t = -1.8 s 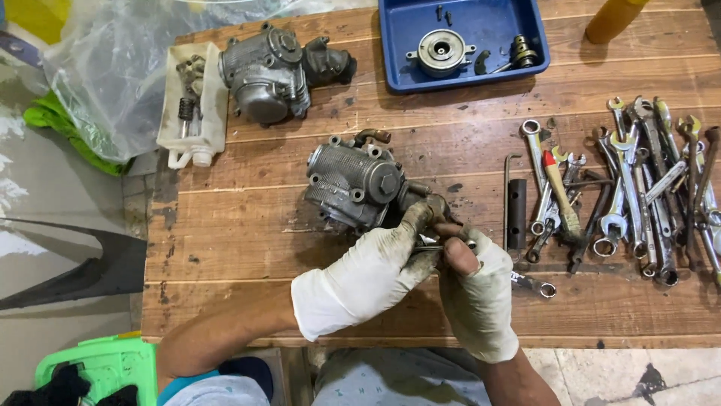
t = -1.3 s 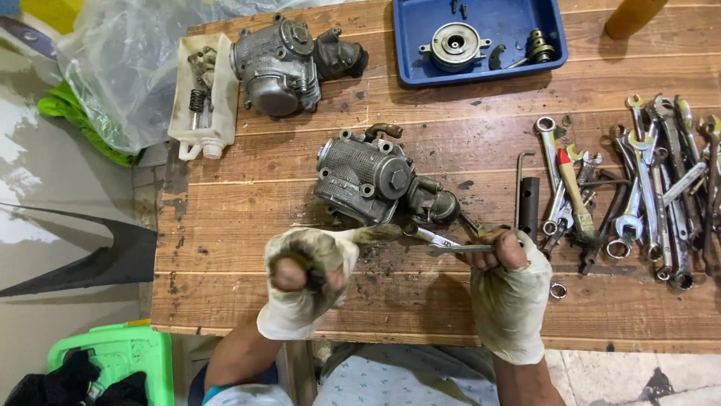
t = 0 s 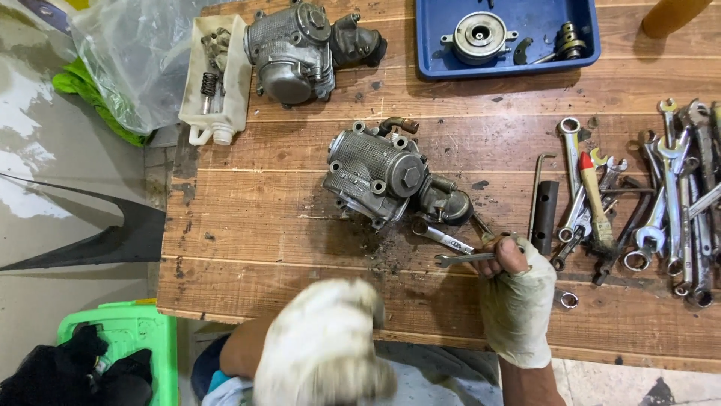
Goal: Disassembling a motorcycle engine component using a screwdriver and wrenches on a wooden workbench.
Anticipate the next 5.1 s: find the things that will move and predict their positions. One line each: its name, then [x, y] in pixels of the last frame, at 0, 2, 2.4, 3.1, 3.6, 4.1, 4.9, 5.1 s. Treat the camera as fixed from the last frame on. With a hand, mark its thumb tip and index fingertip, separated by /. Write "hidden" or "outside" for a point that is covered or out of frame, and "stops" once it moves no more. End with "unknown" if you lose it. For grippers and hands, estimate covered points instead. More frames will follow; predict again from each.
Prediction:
grey finned cylinder head with bent pipe: [380, 175] [380, 175] [380, 175] [380, 175] [380, 175] [384, 170] [394, 163] [397, 159]
small silver combination wrench: [467, 258] [456, 244] [450, 246] [443, 253] [443, 256] [463, 206] [480, 173] [484, 163]
left hand: [374, 385]/[386, 362] outside [345, 311]/[354, 321] [352, 238]/[350, 234] [336, 201]/[312, 131] [369, 197]/[358, 127] [393, 158]/[369, 110] [393, 145]/[371, 106]
right hand: [502, 243]/[505, 267] [483, 228]/[482, 246] [472, 233]/[487, 262] [465, 238]/[483, 267] [459, 235]/[457, 241] [429, 222]/[466, 172] [459, 178]/[468, 151] [464, 170]/[474, 149]

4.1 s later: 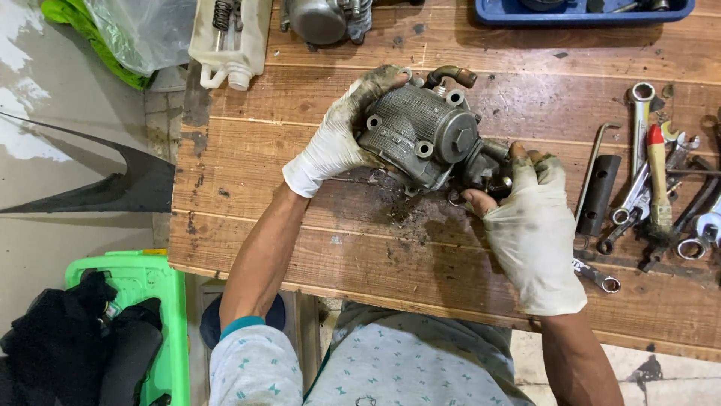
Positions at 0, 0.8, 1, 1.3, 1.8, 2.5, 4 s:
grey finned cylinder head with bent pipe: [424, 133] [437, 126] [441, 122] [443, 121] [441, 121] [435, 122] [425, 138]
small silver combination wrench: [508, 180] [538, 144] [545, 132] [566, 124] [557, 153] hidden hidden
left hand: [407, 164]/[402, 80] [443, 120]/[415, 59] [446, 103]/[417, 55] [448, 98]/[416, 53] [445, 97]/[416, 52] [391, 64]/[414, 50] [399, 169]/[387, 93]
right hand: [466, 195]/[518, 142] [512, 149]/[522, 118] [520, 140]/[530, 116] [558, 138]/[549, 130] [544, 163]/[557, 186] [468, 166]/[495, 114] [459, 185]/[468, 145]

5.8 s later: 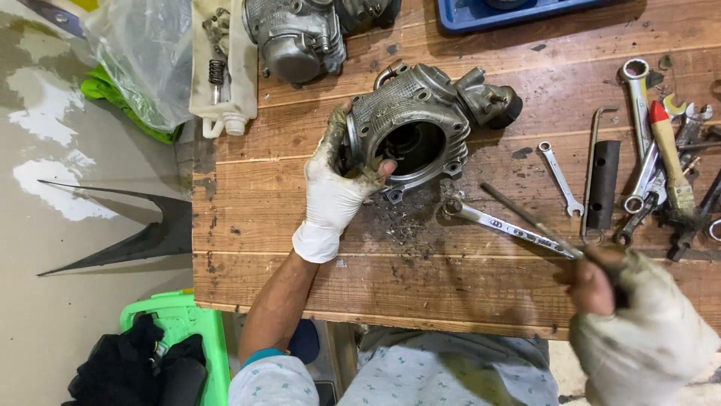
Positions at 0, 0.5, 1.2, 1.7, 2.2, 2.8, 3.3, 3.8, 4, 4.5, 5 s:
grey finned cylinder head with bent pipe: [415, 126] [414, 126] [412, 129] [413, 145] [419, 151] stops
long dark screwdriver: [550, 235] [438, 194] [416, 210] [425, 241] [426, 243] [431, 248] [436, 258] stops
left hand: [395, 162]/[348, 103] [393, 170]/[349, 106] [397, 182]/[349, 111] [411, 202]/[351, 142] [411, 216]/[352, 148] [419, 236]/[434, 226] [421, 233]/[438, 235] [420, 235]/[433, 230] [425, 235]/[427, 232] stops
right hand: [587, 277]/[581, 272] [464, 221]/[478, 208] [413, 232]/[434, 226] [421, 260]/[444, 265] [436, 247]/[452, 290] [435, 265]/[439, 257] [429, 275]/[454, 267] [440, 269]/[444, 289] [433, 272]/[461, 272] [435, 273]/[460, 282] [439, 270]/[460, 291]

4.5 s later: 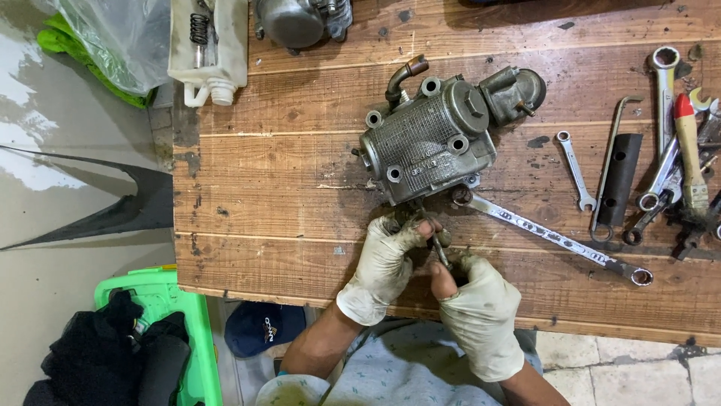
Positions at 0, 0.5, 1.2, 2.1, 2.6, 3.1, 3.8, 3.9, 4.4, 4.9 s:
long dark screwdriver: [438, 248] [436, 246] [435, 244] [431, 233] stops
right hand: [436, 265]/[461, 274] [441, 262]/[460, 284] [443, 262]/[455, 284] [437, 257]/[457, 278] [439, 257]/[445, 262] [437, 257]/[452, 260] [443, 257]/[454, 281] [445, 254]/[454, 283] [439, 258]/[452, 273] [443, 258]/[457, 280]

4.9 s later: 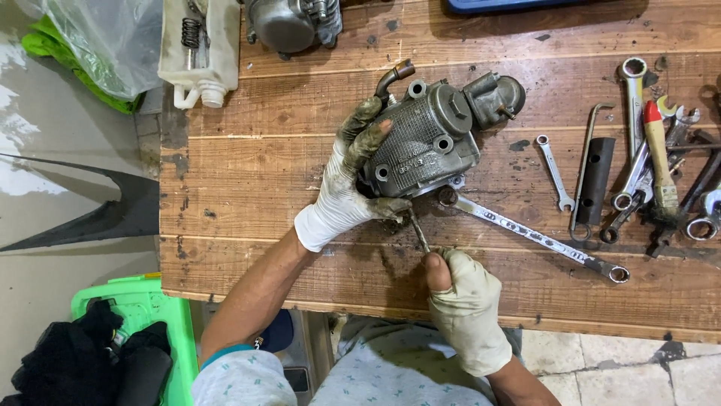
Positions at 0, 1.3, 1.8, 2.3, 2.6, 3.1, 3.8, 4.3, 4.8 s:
long dark screwdriver: [420, 236] [421, 233] [419, 231] [421, 234] [422, 240] [427, 259] [469, 279] [479, 273] [487, 262]
left hand: [404, 206]/[387, 124] [403, 207]/[386, 127] [401, 208]/[386, 128] [403, 207]/[387, 129] [406, 207]/[388, 128] [403, 214]/[386, 130] [422, 215]/[442, 203] [420, 212]/[434, 216] [415, 210]/[431, 210]
right hand: [434, 259]/[448, 282] [432, 254]/[443, 275] [434, 250]/[443, 279] [434, 247]/[443, 280] [435, 258]/[436, 296] [447, 293]/[445, 331] [503, 325]/[492, 351] [513, 308]/[511, 338] [525, 288]/[515, 286]

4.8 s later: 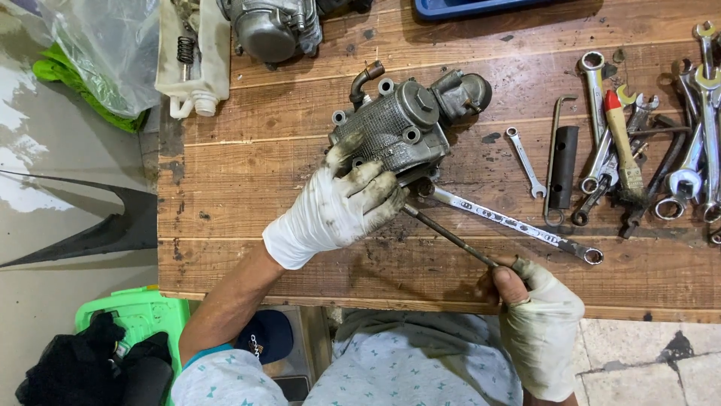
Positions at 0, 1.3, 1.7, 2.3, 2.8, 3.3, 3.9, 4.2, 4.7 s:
long dark screwdriver: [464, 246] [427, 266] [425, 260] [420, 264] [419, 256] [414, 256] [406, 271] [406, 270] [403, 265]
left hand: [389, 194]/[403, 194] [380, 208]/[399, 208] [384, 200]/[399, 204] [375, 204]/[387, 205] [370, 190]/[379, 190] [361, 197]/[369, 195] [327, 215]/[345, 219] [324, 225]/[340, 232] [324, 215]/[343, 219]
right hand: [500, 267]/[492, 268] [459, 281]/[437, 307] [445, 282]/[452, 305] [434, 289]/[439, 304] [439, 282]/[438, 293] [432, 277]/[437, 271] [439, 276]/[443, 319] [446, 275]/[444, 303] [428, 284]/[426, 282]

